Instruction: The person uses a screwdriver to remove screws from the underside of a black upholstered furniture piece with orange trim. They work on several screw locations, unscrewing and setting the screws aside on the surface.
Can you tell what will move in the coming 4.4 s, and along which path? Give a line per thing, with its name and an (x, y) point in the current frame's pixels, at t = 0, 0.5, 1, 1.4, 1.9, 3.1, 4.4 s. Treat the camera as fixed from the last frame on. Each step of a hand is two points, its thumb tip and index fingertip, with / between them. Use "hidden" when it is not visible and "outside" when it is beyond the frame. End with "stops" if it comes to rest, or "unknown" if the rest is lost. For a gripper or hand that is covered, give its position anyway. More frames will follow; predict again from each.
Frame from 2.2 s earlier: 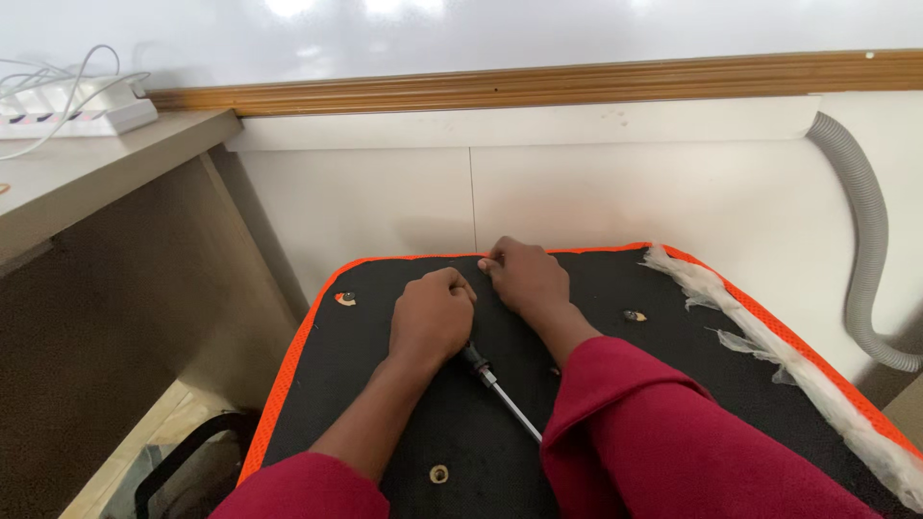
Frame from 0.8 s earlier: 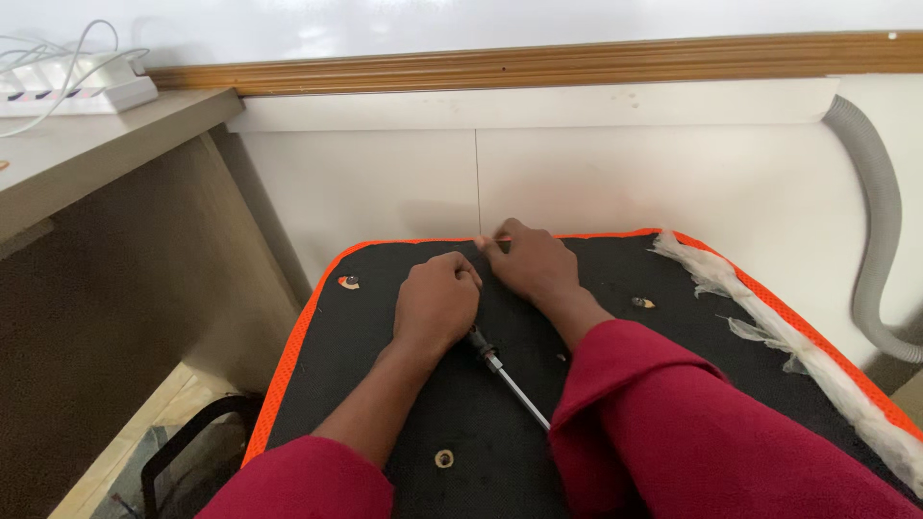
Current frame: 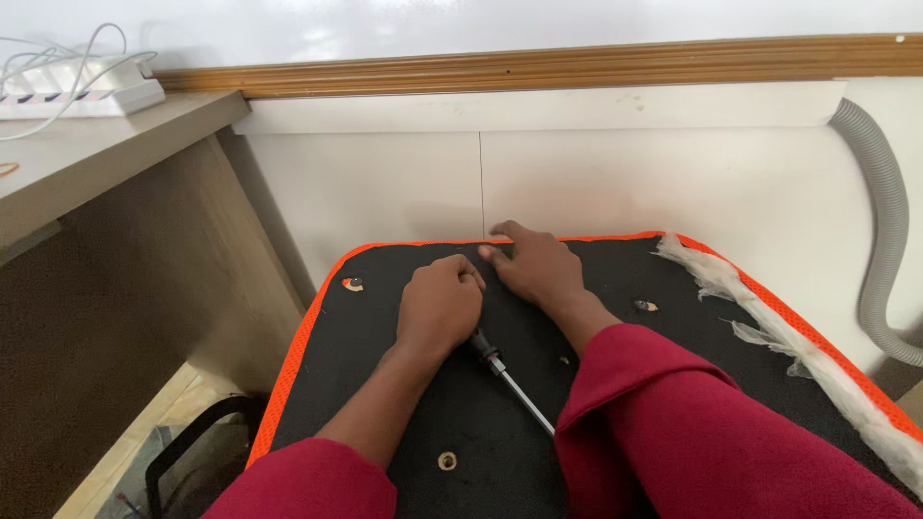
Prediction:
black-handled screwdriver: (498, 366) (498, 366) (498, 366) (498, 366) (498, 366) (498, 366) (553, 192)
left hand: (464, 276)/(479, 293) (464, 276)/(477, 292) (463, 279)/(478, 293) (462, 278)/(477, 293) (462, 278)/(477, 291) (462, 275)/(478, 288) (464, 249)/(465, 242)
right hand: (483, 252)/(501, 246) (485, 252)/(510, 248) (489, 249)/(501, 247) (493, 251)/(506, 250) (492, 251)/(506, 245) (491, 249)/(515, 241) (573, 170)/(622, 115)

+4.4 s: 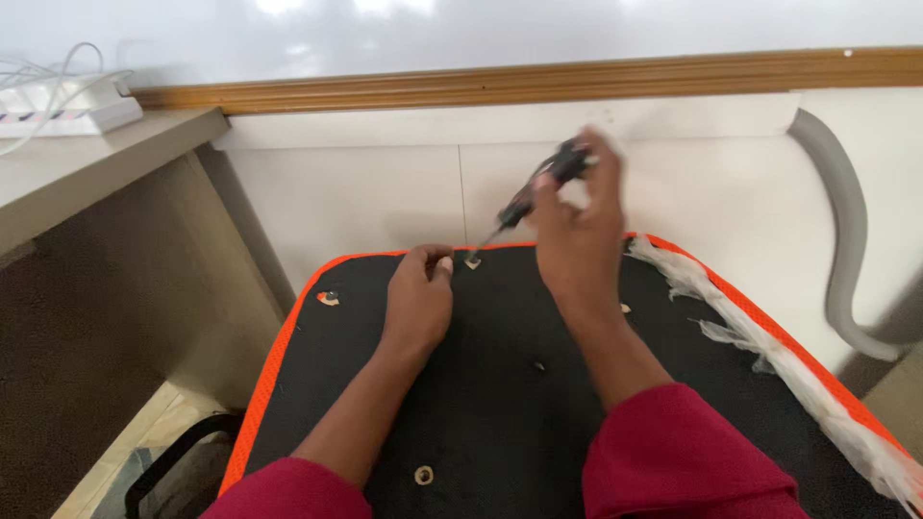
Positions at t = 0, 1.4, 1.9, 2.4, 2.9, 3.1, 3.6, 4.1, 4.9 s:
black-handled screwdriver: (525, 202) (514, 221) (494, 189) (473, 186) (470, 188) (476, 185) stops
left hand: (444, 259)/(446, 253) (478, 295)/(470, 263) (476, 294)/(471, 265) stops
right hand: (545, 180)/(589, 126) (524, 219)/(557, 171) (499, 173)/(512, 109) (474, 162)/(471, 102) (459, 177)/(468, 108) (474, 173)/(478, 98) (476, 178)/(493, 110) (473, 173)/(482, 108) (458, 162)/(483, 112)

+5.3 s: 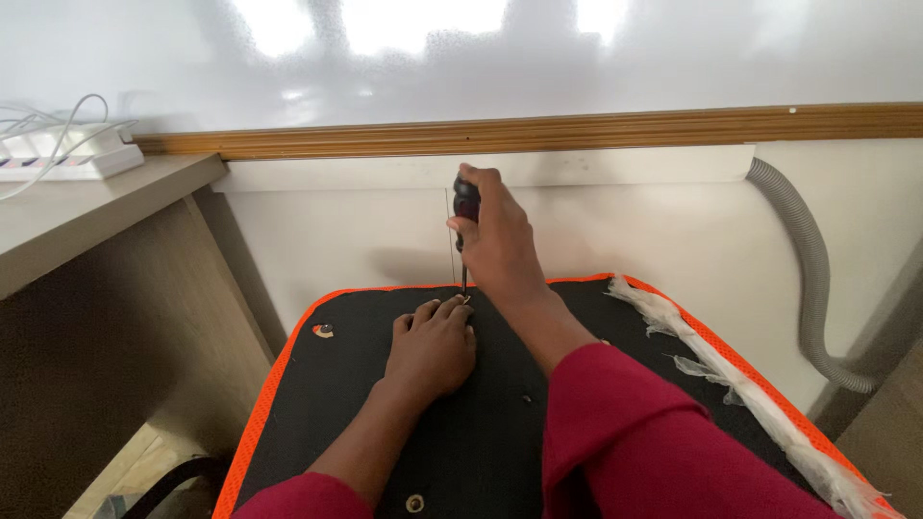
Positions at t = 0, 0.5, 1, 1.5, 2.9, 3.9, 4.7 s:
black-handled screwdriver: (466, 231) (467, 231) (465, 239) (460, 247) (604, 242) (611, 303) (522, 295)
black chair seat with orange trim: (518, 422) (518, 422) (518, 422) (518, 422) (518, 422) (455, 443) (475, 437)
left hand: (466, 330)/(465, 307) (465, 331)/(464, 309) (465, 331)/(463, 309) (466, 331)/(464, 310) (441, 324)/(418, 308) (330, 306)/(326, 305) (433, 315)/(431, 313)
right hand: (445, 217)/(464, 173) (454, 208)/(462, 166) (453, 214)/(465, 176) (442, 216)/(441, 172) (593, 259)/(618, 240) (607, 335)/(634, 319) (512, 305)/(522, 276)

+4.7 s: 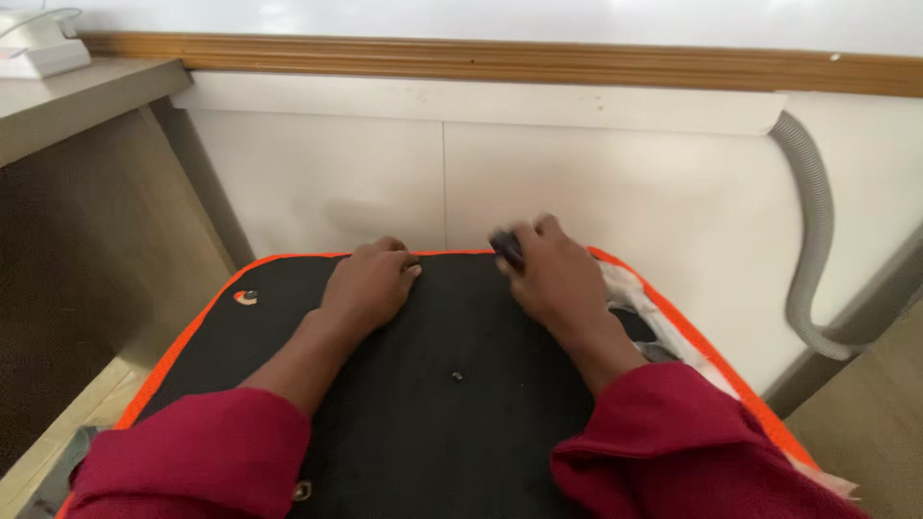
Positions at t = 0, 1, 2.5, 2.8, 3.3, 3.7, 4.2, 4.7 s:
black-handled screwdriver: (512, 252) (453, 210) (411, 191) (406, 191) (402, 190) (407, 188) (396, 197) (351, 185)
right hand: (500, 262)/(514, 232) (456, 185)/(495, 141) (407, 164)/(407, 113) (391, 163)/(392, 113) (390, 161)/(393, 103) (387, 162)/(405, 121) (365, 170)/(369, 128) (349, 190)/(330, 142)

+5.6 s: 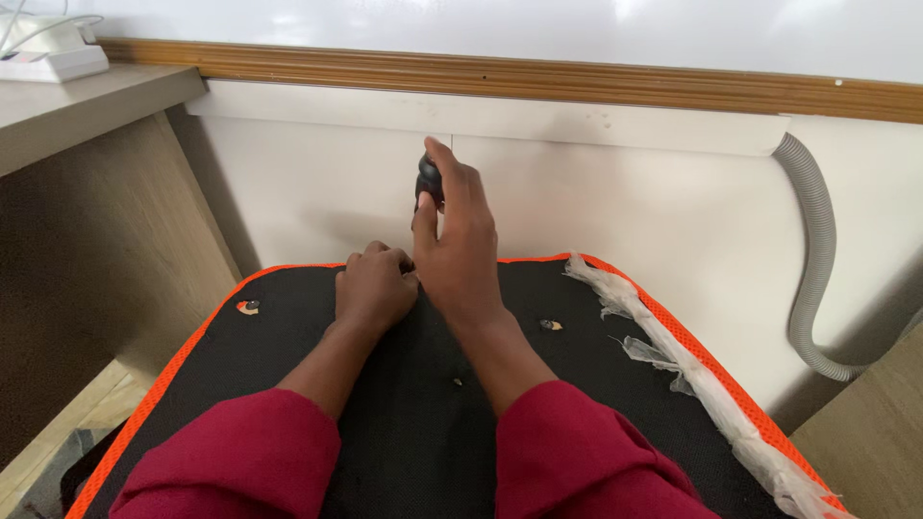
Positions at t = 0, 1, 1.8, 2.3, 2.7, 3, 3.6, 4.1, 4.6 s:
black-handled screwdriver: (425, 199) (430, 203) (431, 201) (430, 201) (438, 201) (439, 205) (438, 204) (454, 204) (484, 316)
right hand: (421, 195)/(431, 142) (415, 198)/(436, 144) (415, 197)/(439, 140) (419, 199)/(443, 141) (432, 199)/(452, 144) (433, 199)/(452, 149) (429, 202)/(448, 146) (464, 182)/(500, 127) (476, 260)/(486, 239)

